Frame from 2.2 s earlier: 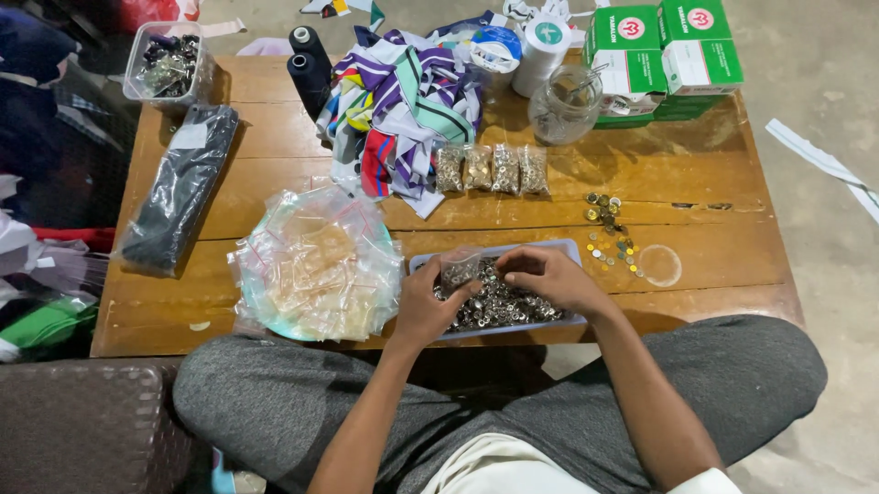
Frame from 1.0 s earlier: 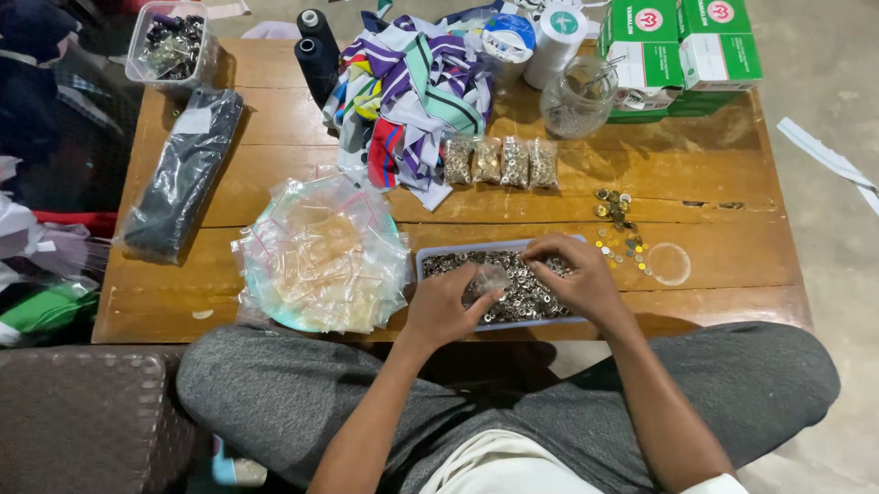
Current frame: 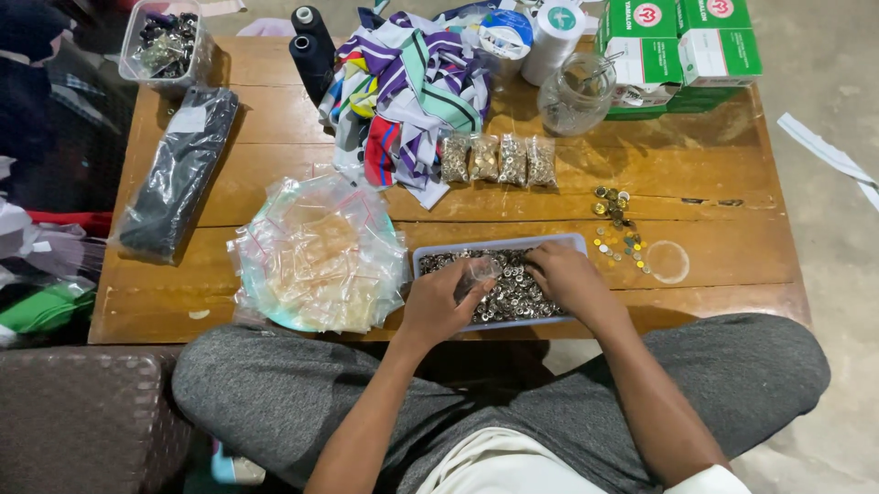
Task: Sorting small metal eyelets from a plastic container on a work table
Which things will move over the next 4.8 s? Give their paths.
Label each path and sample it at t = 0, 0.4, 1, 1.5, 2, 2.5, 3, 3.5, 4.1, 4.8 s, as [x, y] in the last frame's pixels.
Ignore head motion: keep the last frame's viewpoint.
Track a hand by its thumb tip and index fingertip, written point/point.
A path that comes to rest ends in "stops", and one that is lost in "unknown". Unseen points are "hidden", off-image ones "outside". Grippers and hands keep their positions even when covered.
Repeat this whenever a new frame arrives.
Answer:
left hand: [491, 288]/[480, 271] [489, 287]/[478, 272] [492, 286]/[481, 272] [491, 285]/[482, 271] [500, 305]/[487, 273] [494, 287]/[482, 267] stops
right hand: [531, 271]/[526, 258] [525, 272]/[519, 261] [521, 279]/[516, 265] [518, 274]/[516, 266] [512, 280]/[509, 271] [509, 277]/[515, 258] [516, 283]/[503, 269] [508, 279]/[498, 266] [530, 280]/[504, 254] [515, 266]/[513, 250]

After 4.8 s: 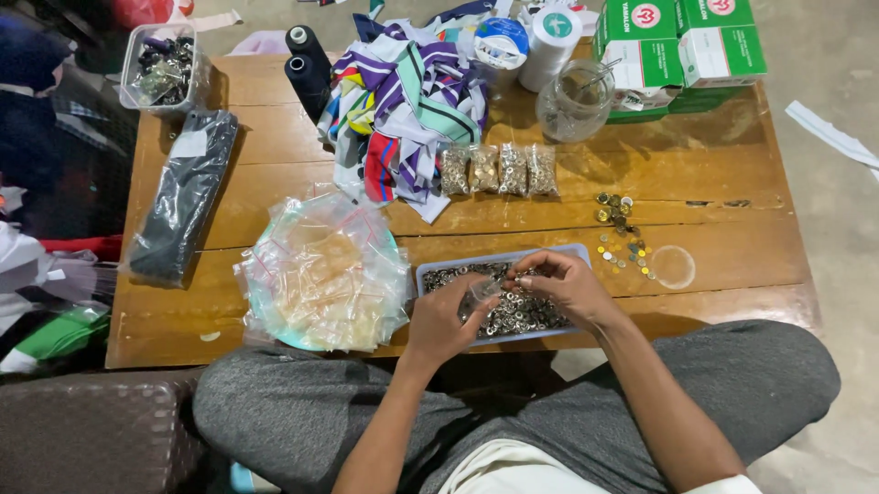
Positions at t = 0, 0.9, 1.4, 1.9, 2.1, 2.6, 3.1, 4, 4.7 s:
right hand: [516, 284]/[514, 267] [520, 288]/[521, 271] [508, 298]/[505, 280] [509, 295]/[507, 277] [509, 295]/[508, 278] [513, 288]/[513, 273] [537, 269]/[521, 256] [519, 296]/[510, 282] [525, 294]/[524, 277]

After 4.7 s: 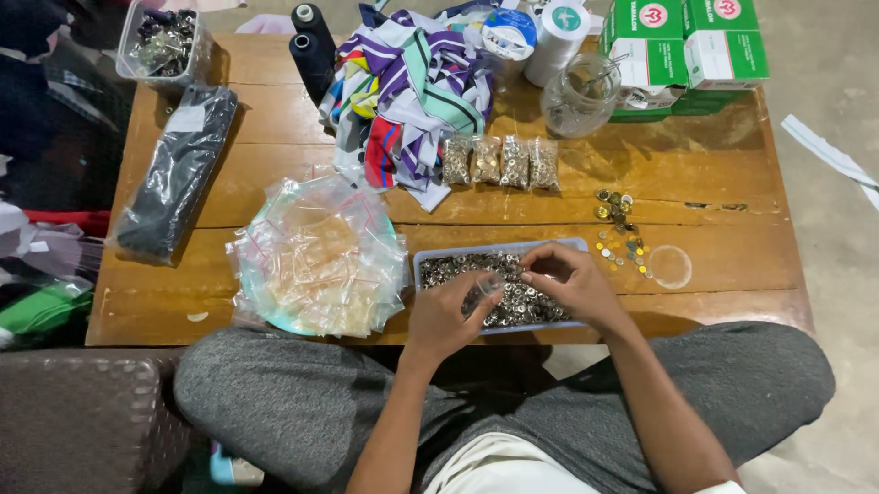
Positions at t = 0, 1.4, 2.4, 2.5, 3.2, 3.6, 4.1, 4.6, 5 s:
small clear plastic zip bag: [486, 287] [490, 295] [460, 277] [462, 284] [483, 294] [474, 282] [473, 286] [463, 279] [471, 281]
left hand: [500, 295]/[492, 276] [504, 304]/[498, 285] [480, 277]/[472, 269] [481, 278]/[473, 269] [503, 302]/[497, 283] [491, 290]/[491, 276] [491, 305]/[480, 268] [488, 290]/[469, 264] [497, 294]/[486, 271]
right hand: [523, 283]/[523, 266] [660, 458]/[663, 442] [511, 324]/[511, 318] [510, 323]/[510, 317] [502, 289]/[502, 280] [528, 276]/[522, 261] [494, 311]/[486, 279] [491, 295]/[493, 281] [490, 290]/[498, 281]

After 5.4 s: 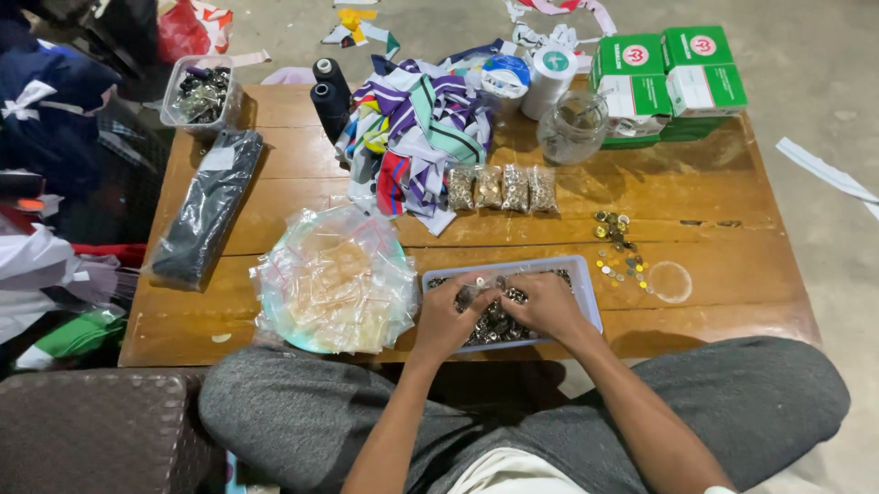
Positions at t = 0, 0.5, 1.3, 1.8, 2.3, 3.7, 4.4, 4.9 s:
left hand: [498, 292]/[490, 277] [494, 286]/[482, 270] [489, 287]/[477, 269] [490, 288]/[482, 271] [490, 285]/[482, 270] [496, 291]/[477, 265] [492, 285]/[481, 269] [479, 284]/[480, 273]
right hand: [497, 300]/[509, 295] [497, 305]/[511, 299] [497, 302]/[493, 292] [511, 274]/[495, 270] [508, 294]/[494, 287] [501, 318]/[489, 298] [506, 300]/[496, 288] [513, 295]/[498, 279]

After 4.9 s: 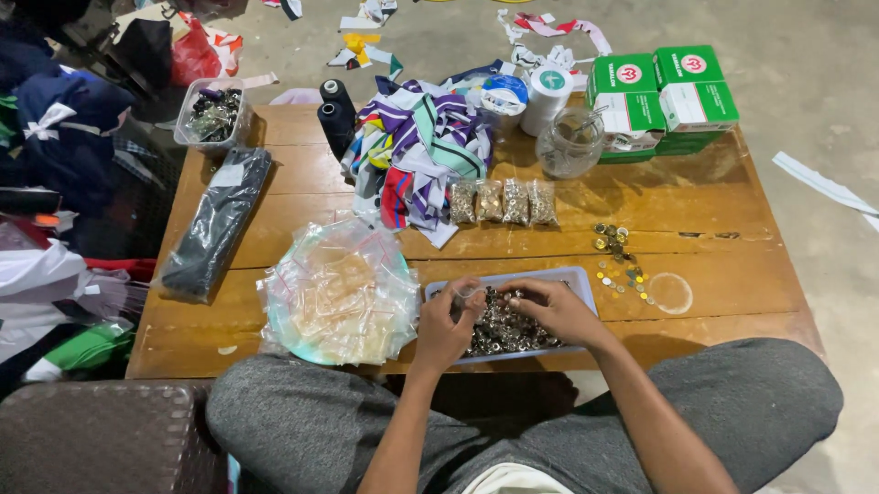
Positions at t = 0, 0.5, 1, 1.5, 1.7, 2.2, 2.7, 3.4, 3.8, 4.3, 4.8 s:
right hand: [511, 307]/[495, 291] [512, 306]/[500, 281] [530, 299]/[509, 283] [533, 300]/[514, 281] [533, 306]/[509, 282] [527, 302]/[509, 283] [545, 289]/[524, 279] [490, 313]/[481, 291] [507, 321]/[496, 310] [525, 310]/[519, 297] [532, 300]/[519, 293]

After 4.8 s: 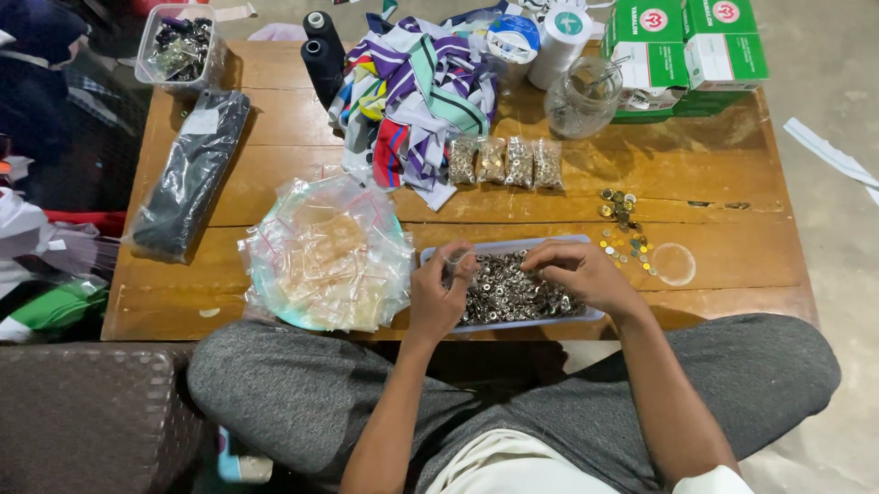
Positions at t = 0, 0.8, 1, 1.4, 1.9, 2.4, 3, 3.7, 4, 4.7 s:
small clear plastic zip bag: [459, 263] [497, 289] [492, 278] [486, 279] [474, 271] [474, 277] [474, 271] [477, 276] [476, 278] [495, 286]
left hand: [471, 259]/[472, 251] [498, 297]/[505, 268] [502, 285]/[508, 267] [501, 278]/[505, 267] [487, 268]/[495, 264] [487, 269]/[495, 266] [487, 269]/[494, 270] [487, 270]/[494, 269] [493, 276]/[494, 271] [508, 296]/[506, 275]
right hand: [537, 273]/[524, 266] [523, 280]/[508, 274] [552, 267]/[532, 254] [537, 287]/[533, 270] [528, 278]/[519, 260] [526, 283]/[518, 256] [535, 281]/[528, 257] [542, 283]/[532, 266] [538, 282]/[538, 262] [518, 272]/[507, 253]

